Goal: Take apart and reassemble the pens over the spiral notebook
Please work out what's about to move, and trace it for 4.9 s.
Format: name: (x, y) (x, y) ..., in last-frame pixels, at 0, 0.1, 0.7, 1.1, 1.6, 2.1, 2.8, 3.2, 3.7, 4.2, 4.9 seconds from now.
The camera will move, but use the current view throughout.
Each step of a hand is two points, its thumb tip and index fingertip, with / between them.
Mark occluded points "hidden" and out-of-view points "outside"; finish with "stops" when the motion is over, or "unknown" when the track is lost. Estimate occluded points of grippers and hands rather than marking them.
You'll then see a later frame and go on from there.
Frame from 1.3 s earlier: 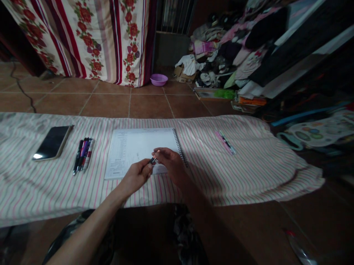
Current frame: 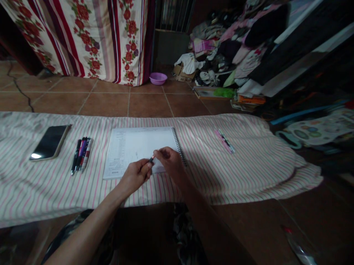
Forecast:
right hand: (155, 151)/(156, 155) (155, 152)/(156, 157) (157, 151)/(153, 150) (153, 153)/(156, 157) (157, 152)/(155, 146) (158, 152)/(155, 153) (157, 152)/(156, 154) (156, 150)/(157, 156) (158, 151)/(156, 151) (160, 149)/(159, 155) (158, 151)/(156, 153)

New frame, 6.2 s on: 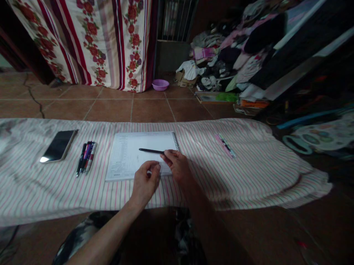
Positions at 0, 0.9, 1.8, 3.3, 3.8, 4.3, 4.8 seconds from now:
black pen barrel: (151, 151) (143, 153) (142, 153) (139, 152) (137, 152) (132, 150) (132, 150)
orange pen top with clip: hidden (159, 154) (159, 154) (161, 153) (161, 153) (165, 151) (163, 152)
left hand: (159, 164)/(159, 164) (144, 153)/(144, 151) (142, 153)/(144, 152) (138, 153)/(139, 153) (136, 152)/(138, 153) (131, 151)/(133, 151) (131, 151)/(132, 151)

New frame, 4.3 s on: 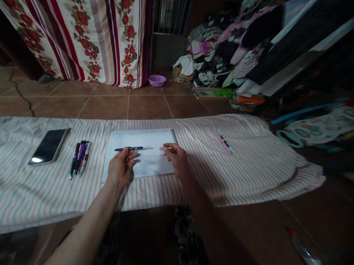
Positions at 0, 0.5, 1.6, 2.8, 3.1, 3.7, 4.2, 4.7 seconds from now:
right hand: (164, 149)/(163, 147) (166, 150)/(162, 148) (159, 150)/(158, 146) (152, 151)/(151, 151) (149, 153)/(150, 151) (151, 152)/(151, 152) (153, 152)/(152, 153) (154, 152)/(154, 153)

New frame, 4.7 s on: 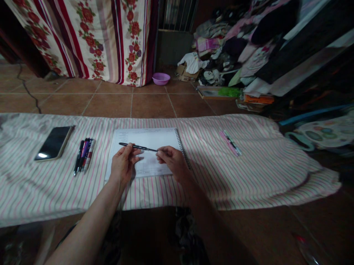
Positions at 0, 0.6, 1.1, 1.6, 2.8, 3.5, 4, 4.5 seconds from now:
black pen barrel: (133, 146) (131, 145) (130, 145) (129, 145) (126, 145) (125, 145) (126, 146) (130, 145)
left hand: (132, 146)/(134, 147) (131, 146)/(132, 147) (129, 145)/(131, 147) (128, 145)/(130, 147) (125, 145)/(127, 145) (125, 146)/(127, 144) (128, 144)/(127, 146) (134, 146)/(132, 142)
right hand: (158, 152)/(158, 152) (159, 151)/(160, 153) (160, 151)/(161, 152) (161, 151)/(161, 152) (162, 151)/(162, 150) stops

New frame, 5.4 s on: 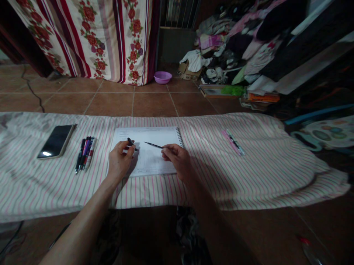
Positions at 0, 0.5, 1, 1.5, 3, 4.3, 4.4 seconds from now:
black pen barrel: (132, 144) (125, 142) (124, 141) (125, 142) (119, 145) (120, 148) (120, 148)
thin pen ink refill: (157, 146) (156, 145) (156, 146) (156, 147) (152, 146) (149, 149) (149, 150)
left hand: (136, 147)/(135, 143) (131, 144)/(130, 142) (130, 144)/(128, 141) (129, 145)/(127, 143) (122, 148)/(120, 145) (123, 150)/(120, 148) (123, 151)/(120, 148)
right hand: (163, 148)/(164, 149) (163, 148)/(164, 149) (163, 149)/(163, 149) (162, 149)/(162, 149) (159, 149)/(159, 149) (155, 150)/(156, 149) (153, 151)/(154, 150)

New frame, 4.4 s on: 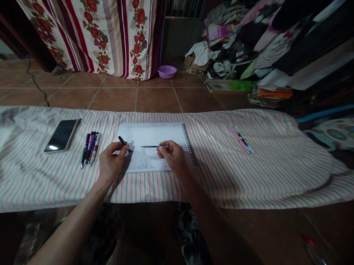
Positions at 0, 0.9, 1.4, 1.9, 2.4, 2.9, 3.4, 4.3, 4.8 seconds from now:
black pen barrel: (124, 144) (120, 142) (119, 140) (120, 140) (122, 139) (130, 139) (129, 138) (133, 141) (132, 141)
thin pen ink refill: (154, 146) (150, 148) (149, 150) (149, 153) (152, 145) (156, 144) (155, 145) stops
left hand: (128, 146)/(125, 144) (123, 143)/(121, 142) (123, 140)/(122, 143) (122, 139)/(122, 142) (120, 137)/(123, 137) (132, 140)/(134, 137) (134, 139)/(134, 137) (137, 147)/(135, 142) (136, 146)/(136, 143)
right hand: (159, 147)/(160, 146) (158, 153)/(156, 149) (158, 149)/(156, 145) (152, 157)/(151, 155) (155, 150)/(154, 148) (157, 148)/(156, 146) (156, 150)/(156, 146) (156, 152)/(157, 150) (158, 152)/(158, 151)

